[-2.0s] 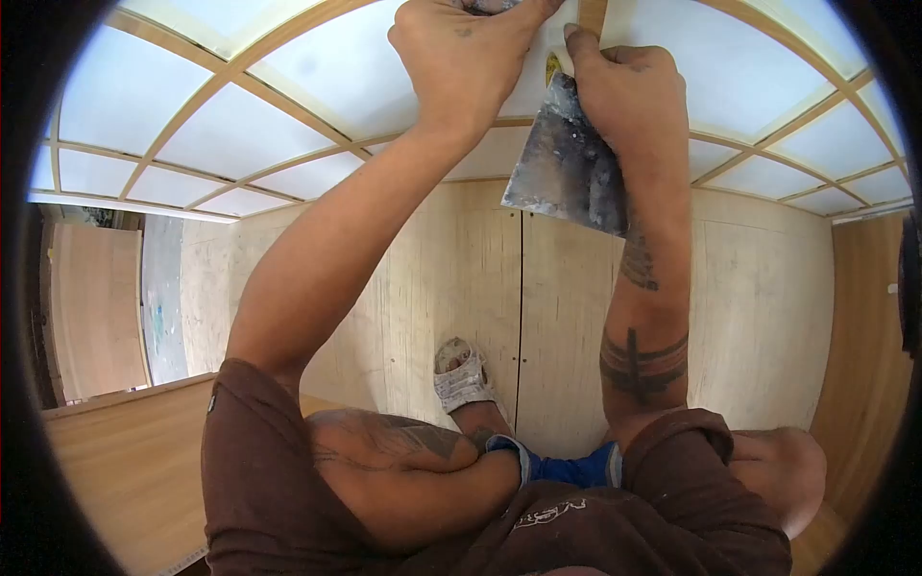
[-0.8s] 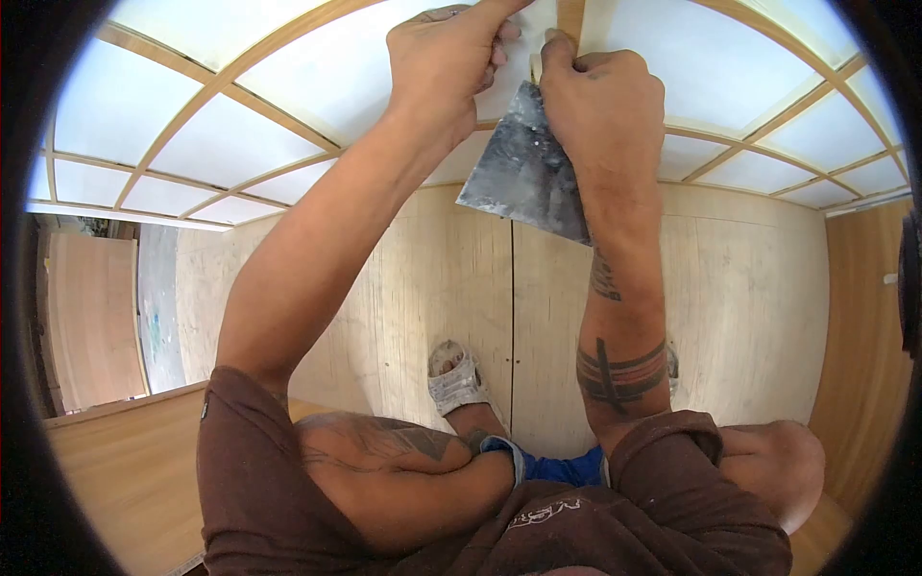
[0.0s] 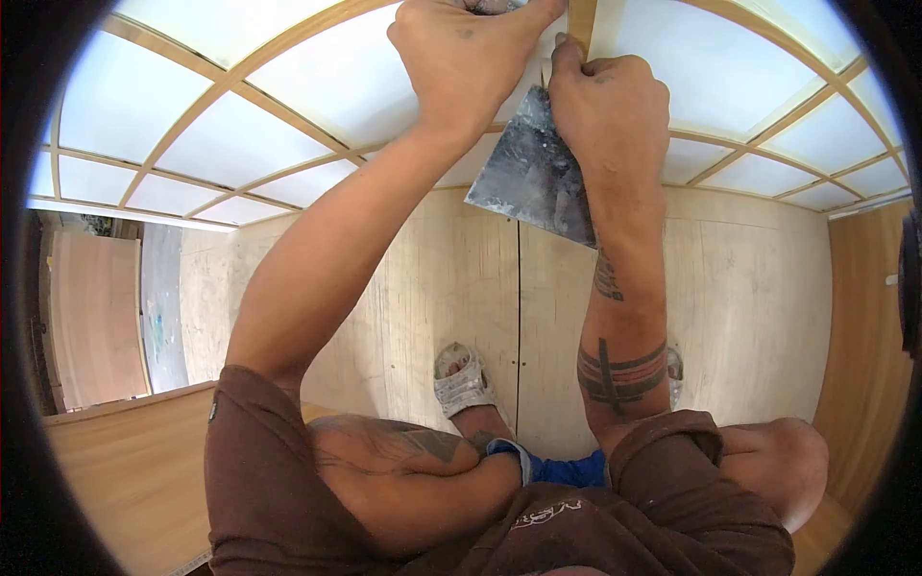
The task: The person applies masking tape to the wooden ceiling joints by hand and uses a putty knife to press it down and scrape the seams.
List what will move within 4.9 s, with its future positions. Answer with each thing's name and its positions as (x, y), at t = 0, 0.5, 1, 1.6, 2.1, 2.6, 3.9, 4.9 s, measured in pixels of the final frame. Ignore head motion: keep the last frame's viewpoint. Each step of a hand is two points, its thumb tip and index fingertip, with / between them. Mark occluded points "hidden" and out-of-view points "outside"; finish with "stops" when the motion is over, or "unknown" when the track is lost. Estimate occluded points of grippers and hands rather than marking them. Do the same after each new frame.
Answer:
metal putty scraper blade: (532, 173) (529, 168) (524, 168) (540, 241) (552, 212) (550, 204) (553, 202) (536, 242)
roll of masking tape: (547, 71) (547, 66) (545, 72) (556, 111) (546, 130) (545, 126) (545, 126) (551, 145)
left hand: outside/(531, 34) (562, 21)/(510, 55) (567, 29)/(513, 62) (557, 26)/(521, 61) (560, 44)/(511, 71) (556, 57)/(510, 82) (557, 56)/(522, 87) (548, 96)/(508, 111)
right hand: (572, 47)/(586, 89) (571, 39)/(586, 88) (572, 42)/(586, 89) (551, 136)/(562, 152) (556, 101)/(563, 134) (553, 100)/(563, 131) (552, 97)/(565, 130) (547, 145)/(558, 180)

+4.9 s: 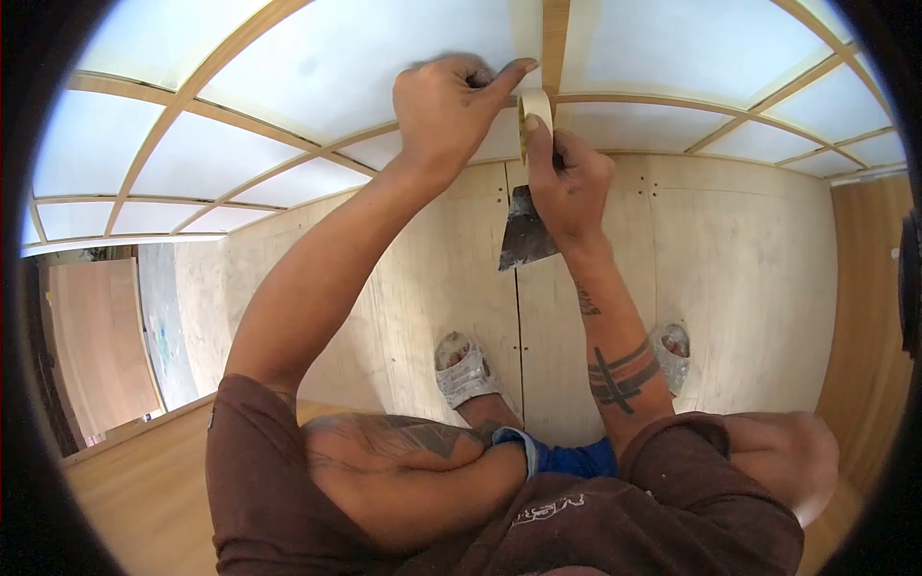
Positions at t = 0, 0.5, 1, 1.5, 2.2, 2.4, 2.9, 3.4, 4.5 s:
metal putty scraper blade: (526, 230) (551, 222) (553, 216) (553, 220) (552, 221) (552, 222) (546, 225) (486, 158) (503, 96)
roll of masking tape: (534, 122) (531, 149) (529, 144) (528, 148) (526, 153) (526, 151) (526, 146) (534, 132) (530, 134)
left hand: (527, 68)/(484, 89) (528, 72)/(487, 90) (527, 87)/(489, 101) (534, 92)/(495, 107) (526, 79)/(493, 95) (524, 45)/(488, 63) (527, 191)/(489, 184) (459, 159)/(449, 141) (467, 115)/(464, 101)
right hand: (530, 124)/(546, 160) (533, 117)/(547, 149) (529, 113)/(547, 148) (528, 112)/(544, 147) (528, 112)/(536, 145) (529, 113)/(537, 148) (529, 111)/(533, 142) (534, 112)/(544, 152) (517, 110)/(527, 147)

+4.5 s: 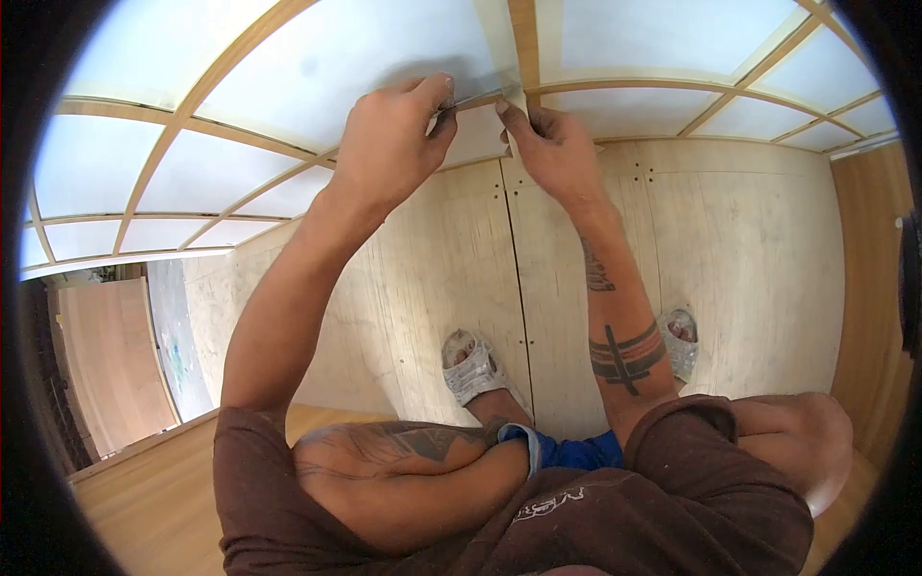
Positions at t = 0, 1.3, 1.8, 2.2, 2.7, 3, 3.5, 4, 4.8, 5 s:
metal putty scraper blade: (480, 91) (494, 88) (500, 91) (501, 88) (505, 89) (505, 90) (502, 85) (410, 256) (435, 281) (435, 281)
roll of masking tape: (513, 127) (513, 128) (514, 130) (512, 129) (510, 125) (512, 126) (427, 216) (492, 161) (373, 180) (369, 185)
left hand: (447, 113)/(443, 99) (458, 95)/(470, 81) (453, 100)/(472, 88) (452, 98)/(466, 83) (457, 98)/(476, 84) (458, 98)/(477, 80) (455, 96)/(477, 83) (406, 261)/(396, 234) (364, 208)/(353, 191) (347, 195)/(338, 174)
right hand: (498, 104)/(513, 140) (503, 112)/(515, 142) (504, 113)/(512, 141) (495, 112)/(510, 141) (490, 115)/(505, 132) (497, 111)/(512, 137) (416, 239)/(435, 235) (493, 180)/(511, 183) (374, 208)/(393, 197) (370, 212)/(389, 203)

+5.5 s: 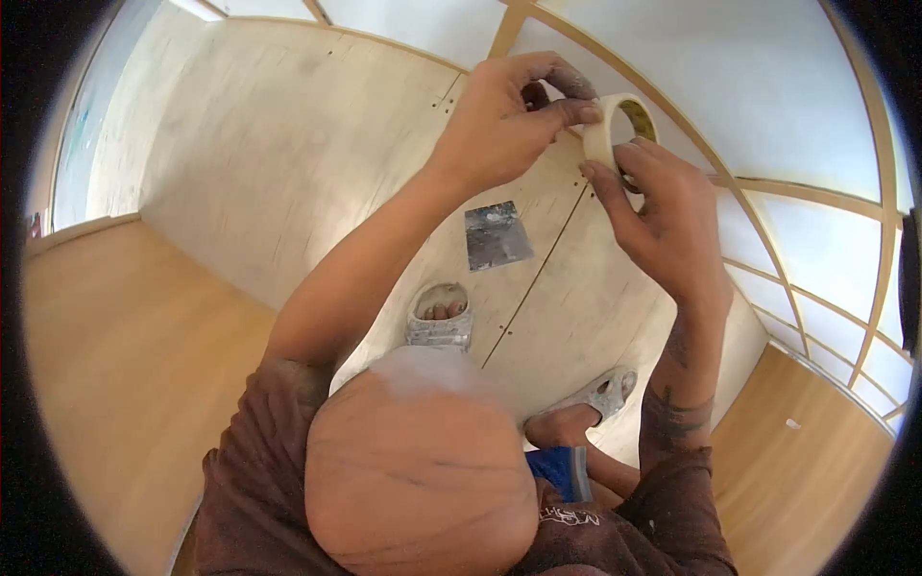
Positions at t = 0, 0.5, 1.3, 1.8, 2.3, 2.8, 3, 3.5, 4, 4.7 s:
roll of masking tape: (619, 137) (611, 113) (644, 95) (645, 88) (644, 88) (640, 84) (639, 84) (641, 84) (644, 88) (650, 87)
left hand: (592, 110)/(583, 102) (548, 47)/(539, 44) (552, 19)/(551, 11) (556, 11)/outside (560, 12)/(550, 1) (557, 7)/outside stops
right hand: (596, 170)/(618, 170) (602, 167)/(616, 152) (624, 74)/(641, 117) (626, 71)/(637, 115) (623, 69)/(637, 106) (626, 65)/(637, 104) (622, 62)/(645, 107) (627, 66)/(634, 103) stops

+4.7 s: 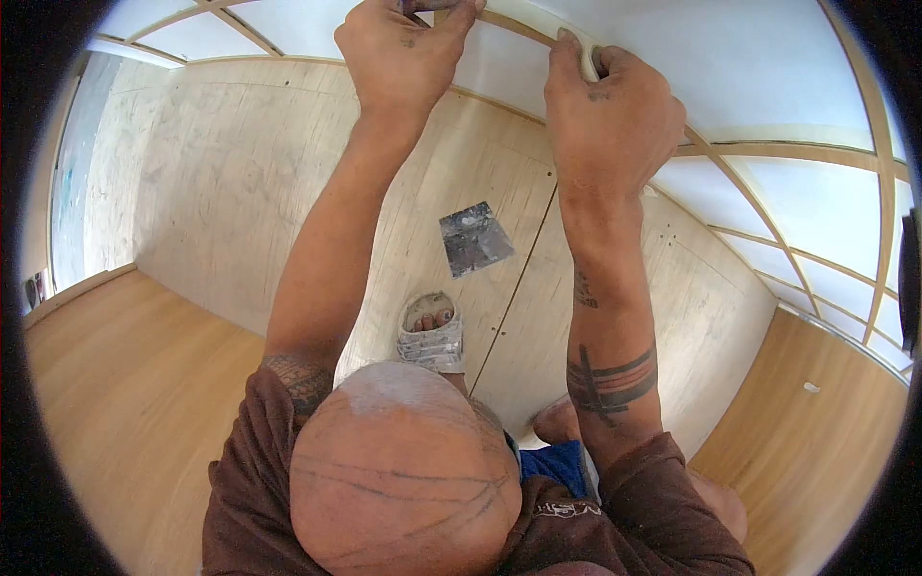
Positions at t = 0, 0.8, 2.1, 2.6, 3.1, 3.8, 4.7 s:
roll of masking tape: (591, 62) (593, 61) (606, 80) (600, 75) (622, 121) (741, 184) (731, 178)
left hand: outside outside outside outside outside outside (494, 0)/outside
right hand: (565, 43)/(584, 83) (570, 39)/(595, 93) (572, 64)/(595, 104) (580, 57)/(599, 92) (595, 170)/(610, 165) (720, 157)/(726, 191) (714, 153)/(723, 186)

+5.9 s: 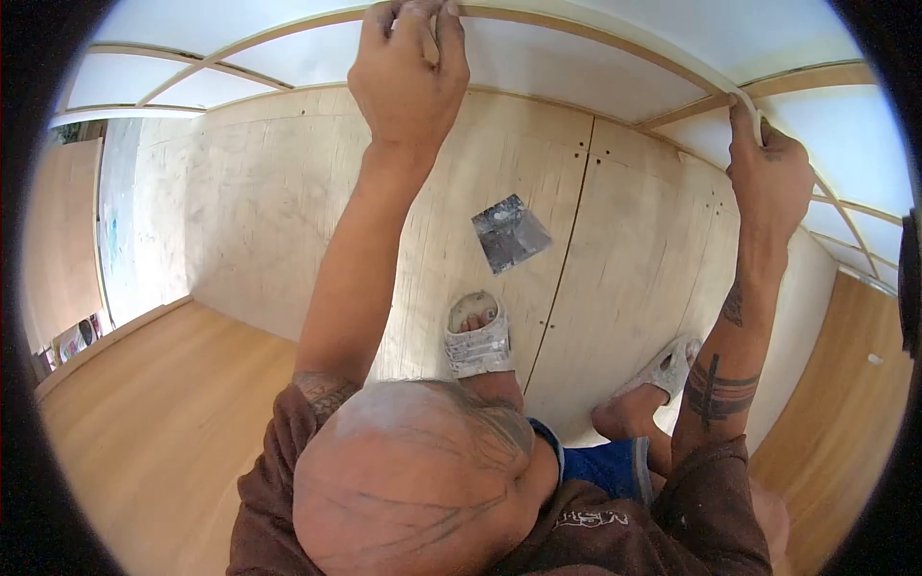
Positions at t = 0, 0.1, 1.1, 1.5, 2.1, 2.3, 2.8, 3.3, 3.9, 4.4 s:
roll of masking tape: (755, 124) (755, 123) (754, 121) (754, 123) (758, 123) (758, 124) (756, 124) (767, 148) (768, 165) (758, 126)
left hand: (467, 4)/outside (463, 6)/outside (545, 17)/(524, 4) (499, 13)/(483, 2) (584, 45)/(587, 18) (604, 55)/(613, 24) (611, 59)/(611, 23) (578, 44)/(567, 8) (571, 42)/(566, 6) (587, 51)/(588, 15)
right hand: (732, 99)/(751, 142) (733, 99)/(750, 144) (729, 97)/(746, 145) (729, 98)/(746, 140) (735, 98)/(747, 149) (733, 99)/(745, 147) (735, 98)/(745, 150) (742, 118)/(755, 181) (742, 134)/(753, 196) (735, 96)/(749, 148)

